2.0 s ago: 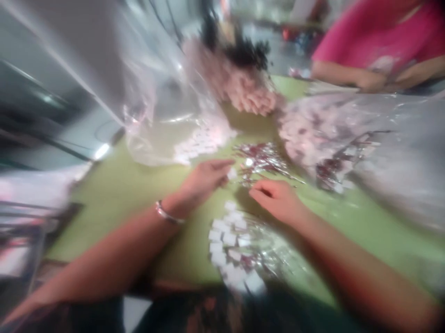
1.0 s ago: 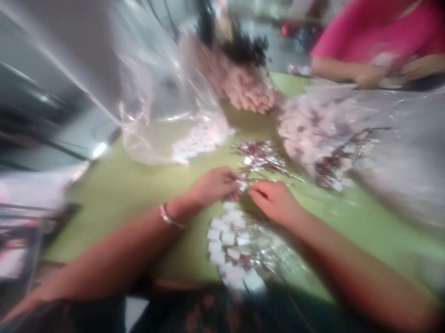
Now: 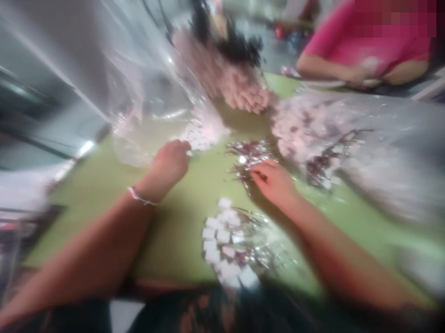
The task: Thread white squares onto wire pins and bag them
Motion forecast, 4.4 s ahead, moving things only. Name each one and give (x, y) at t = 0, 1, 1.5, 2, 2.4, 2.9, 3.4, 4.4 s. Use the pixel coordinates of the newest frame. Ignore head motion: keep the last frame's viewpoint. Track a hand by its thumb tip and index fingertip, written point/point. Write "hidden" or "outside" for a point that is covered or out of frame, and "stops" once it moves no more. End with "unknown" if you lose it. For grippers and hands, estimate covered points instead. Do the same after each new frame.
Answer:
white square: hidden (221, 164) (227, 169) (226, 170) (230, 183) (230, 184) (246, 202) (246, 202)
wire pin: (248, 172) (237, 174) (238, 175) (239, 175) (238, 180) (239, 181) (252, 201) (252, 201)
left hand: (188, 156)/(190, 153) (223, 167)/(226, 161) (225, 167)/(227, 165) (228, 172)/(229, 170) (231, 182)/(232, 181) (228, 172)/(228, 169) (208, 156)/(207, 159) (214, 157)/(215, 154)
right hand: (255, 174)/(251, 176) (243, 175)/(241, 179) (245, 175)/(243, 180) (245, 178)/(244, 183) (239, 182)/(240, 187) (239, 187)/(241, 194) (260, 176)/(268, 184) (269, 174)/(263, 176)

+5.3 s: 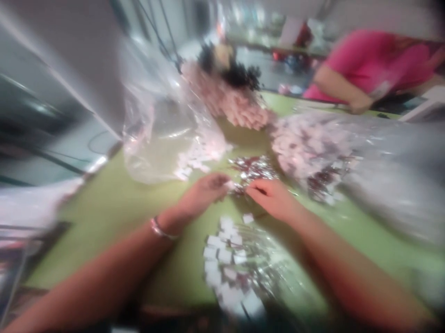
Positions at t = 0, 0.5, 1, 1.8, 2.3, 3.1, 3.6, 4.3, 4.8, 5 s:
white square: (230, 186) (230, 186) (233, 190) (233, 202) (235, 205) (238, 211) (238, 211) hidden hidden hidden
white square: hidden hidden hidden hidden hidden (226, 180) (229, 189) (240, 208) stops
wire pin: (242, 189) (243, 189) (243, 191) (241, 201) hidden hidden hidden hidden hidden hidden
left hand: (231, 188)/(232, 183) (230, 187)/(233, 185) (230, 188)/(234, 189) (233, 202)/(239, 204) (204, 170)/(209, 171) (225, 184)/(225, 179) (230, 192)/(230, 187) (198, 169)/(201, 169) (205, 172)/(214, 167) (209, 172)/(216, 160)
right hand: (248, 191)/(249, 200) (251, 191)/(251, 197) (251, 191)/(254, 199) (243, 205)/(246, 211) (241, 192)/(240, 196) (243, 187)/(242, 190) (244, 191)/(244, 197) (247, 195)/(246, 202) (243, 187)/(243, 191) (245, 185)/(243, 189)

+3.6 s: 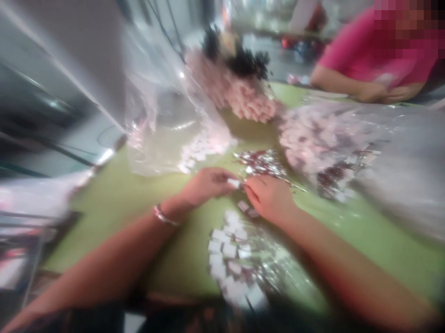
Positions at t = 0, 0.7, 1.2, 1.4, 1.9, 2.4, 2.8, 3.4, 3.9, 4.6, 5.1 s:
white square: (234, 183) (246, 203) stops
white square: hidden hidden hidden hidden (225, 168) (226, 168) (235, 182) (235, 181) (235, 198) stops
wire pin: hidden hidden hidden hidden hidden hidden hidden hidden hidden (257, 181) (244, 187)
left hand: (236, 186)/(235, 181) (203, 162)/(206, 163) (210, 166)/(219, 161) (214, 165)/(222, 153) (227, 171)/(225, 159) (227, 172)/(228, 163) (235, 183)/(241, 180) (239, 185)/(244, 173) (190, 171)/(194, 175) (233, 179)/(233, 178) (234, 180)/(239, 177)
right hand: (250, 186)/(249, 191) (252, 190)/(252, 197) (249, 181)/(248, 186) (250, 179)/(249, 183) (251, 181)/(246, 182) (248, 183)/(249, 192) (246, 190)/(250, 200) (245, 188)/(247, 197) (273, 180)/(274, 190) (262, 183)/(266, 191) (249, 192)/(248, 198)

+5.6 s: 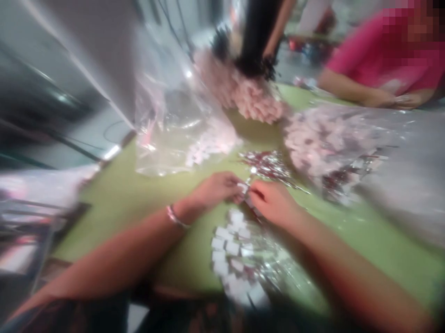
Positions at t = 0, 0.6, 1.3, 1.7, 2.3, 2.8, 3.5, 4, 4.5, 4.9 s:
white square: hidden hidden (231, 177) (236, 175) (241, 181) (246, 183) (242, 195) (242, 195) hidden hidden
white square: hidden hidden hidden hidden hidden hidden hidden (232, 174) (236, 176) (243, 184)
left hand: (245, 189)/(243, 189) (203, 164)/(205, 160) (232, 172)/(233, 173) (237, 176)/(239, 175) (240, 180)/(240, 178) (241, 179)/(240, 174) (188, 163)/(193, 159) (233, 172)/(232, 171) (237, 177)/(237, 173) (241, 184)/(240, 181)
right hand: (252, 193)/(252, 200) (262, 185)/(262, 189) (258, 184)/(255, 186) (254, 184)/(251, 186) (254, 190)/(253, 196) (254, 192)/(252, 198) (256, 185)/(253, 187) (252, 188)/(251, 194) (250, 190)/(255, 201) (252, 192)/(254, 201)

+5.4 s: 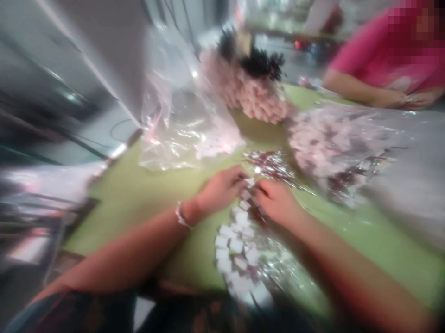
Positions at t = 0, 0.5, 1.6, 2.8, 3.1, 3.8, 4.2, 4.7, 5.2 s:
white square: hidden hidden hidden (244, 179) (245, 181) (256, 197) hidden hidden hidden
left hand: (248, 183)/(246, 181) (248, 180)/(245, 178) (203, 159)/(202, 156) (247, 185)/(249, 178) (248, 186)/(247, 178) (256, 198)/(261, 195) (259, 215)/(263, 215) (240, 183)/(239, 189) (200, 152)/(203, 145)

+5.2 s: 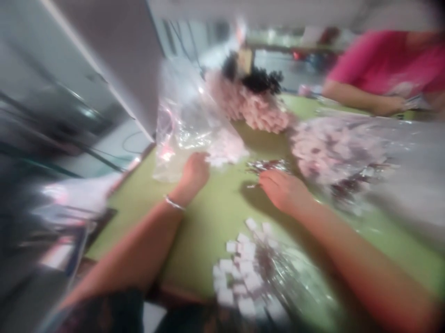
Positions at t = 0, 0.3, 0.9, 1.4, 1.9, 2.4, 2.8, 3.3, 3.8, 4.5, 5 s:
white square: hidden (215, 163) (246, 189) (253, 195) (256, 213) (251, 223) (251, 223) (251, 223) (251, 223) hidden hidden
white square: hidden hidden (220, 172) (220, 172) (220, 172) (223, 172) (247, 194) (251, 194) (254, 199) (242, 223) (242, 223)
wire pin: (253, 186) (256, 198) (263, 194) (264, 197) (264, 213) hidden hidden hidden hidden hidden hidden
left hand: (207, 163)/(210, 157) (216, 166)/(215, 163) (247, 186)/(246, 183) (253, 194)/(252, 195) (257, 214)/(257, 212) (220, 176)/(223, 174) (247, 189)/(245, 193) (251, 194)/(253, 190) (254, 199)/(253, 197) (223, 163)/(227, 155) (223, 171)/(228, 166)
right hand: (266, 185)/(261, 188) (267, 200)/(263, 202) (269, 199)/(267, 205) (271, 201)/(269, 207) (267, 217)/(268, 224) (267, 205)/(265, 207) (267, 201)/(268, 206) (266, 205)/(265, 212) (268, 206)/(269, 215) (261, 211)/(263, 222) (270, 193)/(268, 196)

